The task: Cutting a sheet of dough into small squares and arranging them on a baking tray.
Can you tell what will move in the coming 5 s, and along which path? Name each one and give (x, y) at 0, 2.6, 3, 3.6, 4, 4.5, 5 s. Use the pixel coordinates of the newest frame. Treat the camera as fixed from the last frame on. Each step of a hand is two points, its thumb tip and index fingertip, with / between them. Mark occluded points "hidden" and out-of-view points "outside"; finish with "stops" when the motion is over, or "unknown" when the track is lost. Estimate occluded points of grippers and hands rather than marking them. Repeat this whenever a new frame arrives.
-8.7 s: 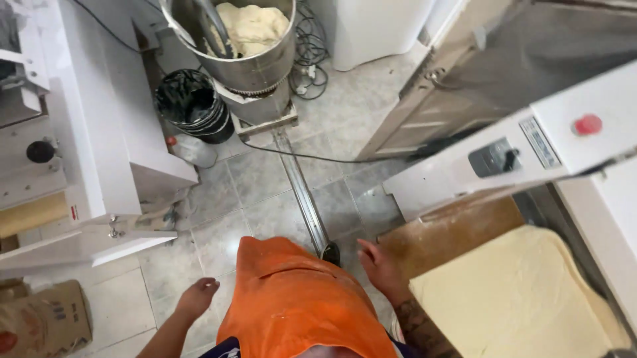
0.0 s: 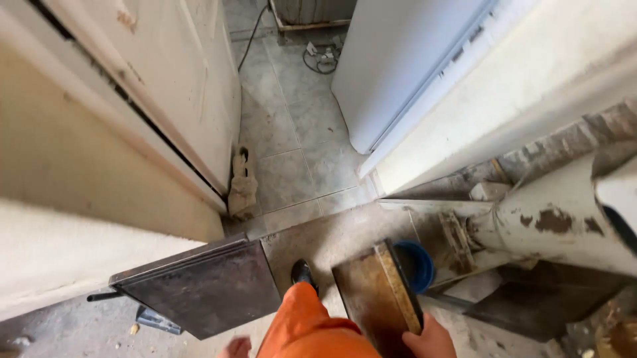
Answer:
worn silver baking tray: (372, 298) outside outside outside outside outside outside
black baking tray: (404, 283) outside outside outside outside outside outside
right hand: (405, 334)/(414, 323) outside outside outside outside outside outside

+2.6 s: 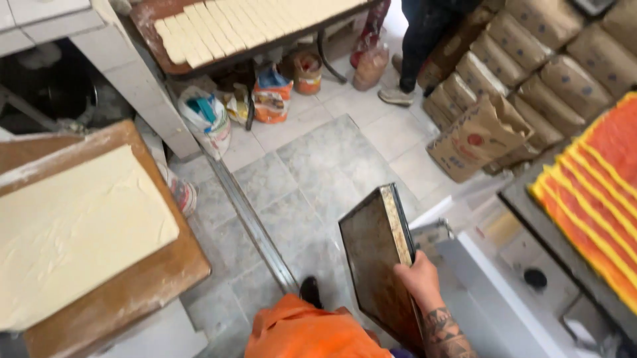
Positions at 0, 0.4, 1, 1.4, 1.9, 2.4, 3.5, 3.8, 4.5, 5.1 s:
worn silver baking tray: (376, 268) (375, 194) (311, 127) (248, 108) (177, 109) (172, 98) (209, 89) (260, 88) (349, 52) (308, 60)
black baking tray: (402, 239) (392, 189) (324, 144) (271, 128) (203, 137) (206, 129) (191, 131) stops
right hand: (400, 268)/(404, 265) (392, 196)/(400, 197) (336, 136)/(343, 129) (267, 107)/(270, 103) (202, 106)/(203, 102) (186, 103)/(168, 92) (228, 89)/(234, 90) (265, 97)/(273, 96) (363, 114)/(366, 122) (376, 174)/(374, 176)

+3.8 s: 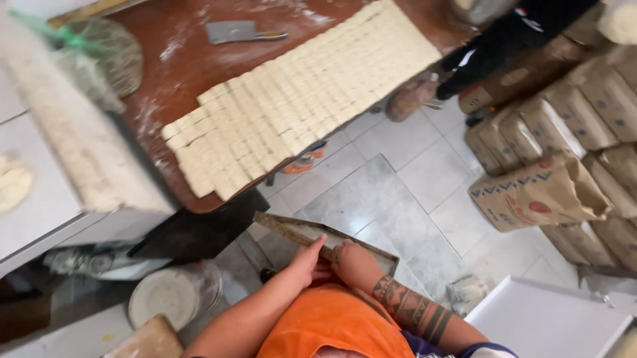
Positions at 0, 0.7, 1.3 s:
worn silver baking tray: (323, 247) (444, 196) (388, 208)
left hand: (329, 235)/(318, 248) (424, 198)/(415, 195) (359, 232)/(350, 220)
right hand: (333, 266)/(341, 258) (456, 271)/(452, 266) (447, 299)/(442, 295)

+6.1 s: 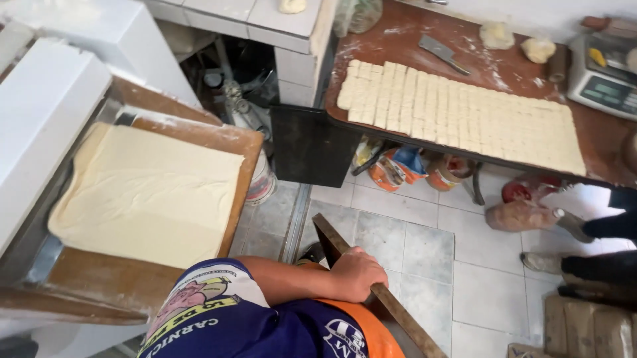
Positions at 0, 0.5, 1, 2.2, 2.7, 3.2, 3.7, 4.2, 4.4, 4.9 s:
worn silver baking tray: (373, 293) (364, 282) (375, 330) outside outside outside (338, 334) (333, 291) (339, 293) (327, 289)
left hand: (367, 283)/(384, 291) (365, 277)/(378, 291) (371, 309)/(384, 333) outside outside outside (326, 309)/(345, 312) (323, 283)/(339, 289) (324, 284)/(333, 290) (308, 278)/(318, 285)

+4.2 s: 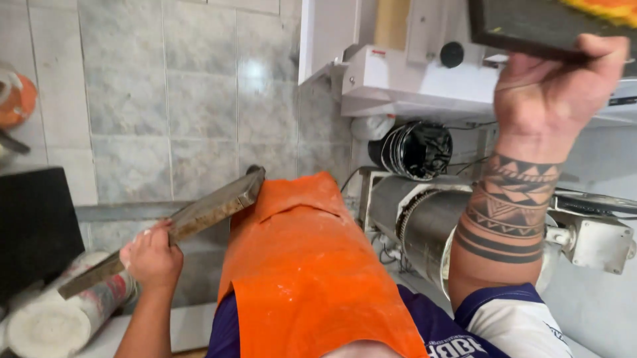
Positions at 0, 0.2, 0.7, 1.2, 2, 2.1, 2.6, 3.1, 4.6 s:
worn silver baking tray: (174, 229) (170, 226) (183, 220) (179, 223) (168, 224) (172, 224) (144, 225) (75, 187) outside
black tray with red and yellow lattice tart: (557, 22) (556, 20) (563, 2) outside outside outside outside outside hidden
left hand: (165, 245)/(170, 221) (162, 251)/(167, 237) (171, 252)/(180, 235) (174, 248)/(178, 228) (153, 240)/(158, 228) (153, 242)/(159, 233) (114, 261)/(107, 241) (51, 269)/(20, 259) outside
right hand: (582, 34)/(581, 12) (568, 37)/(574, 24) unknown

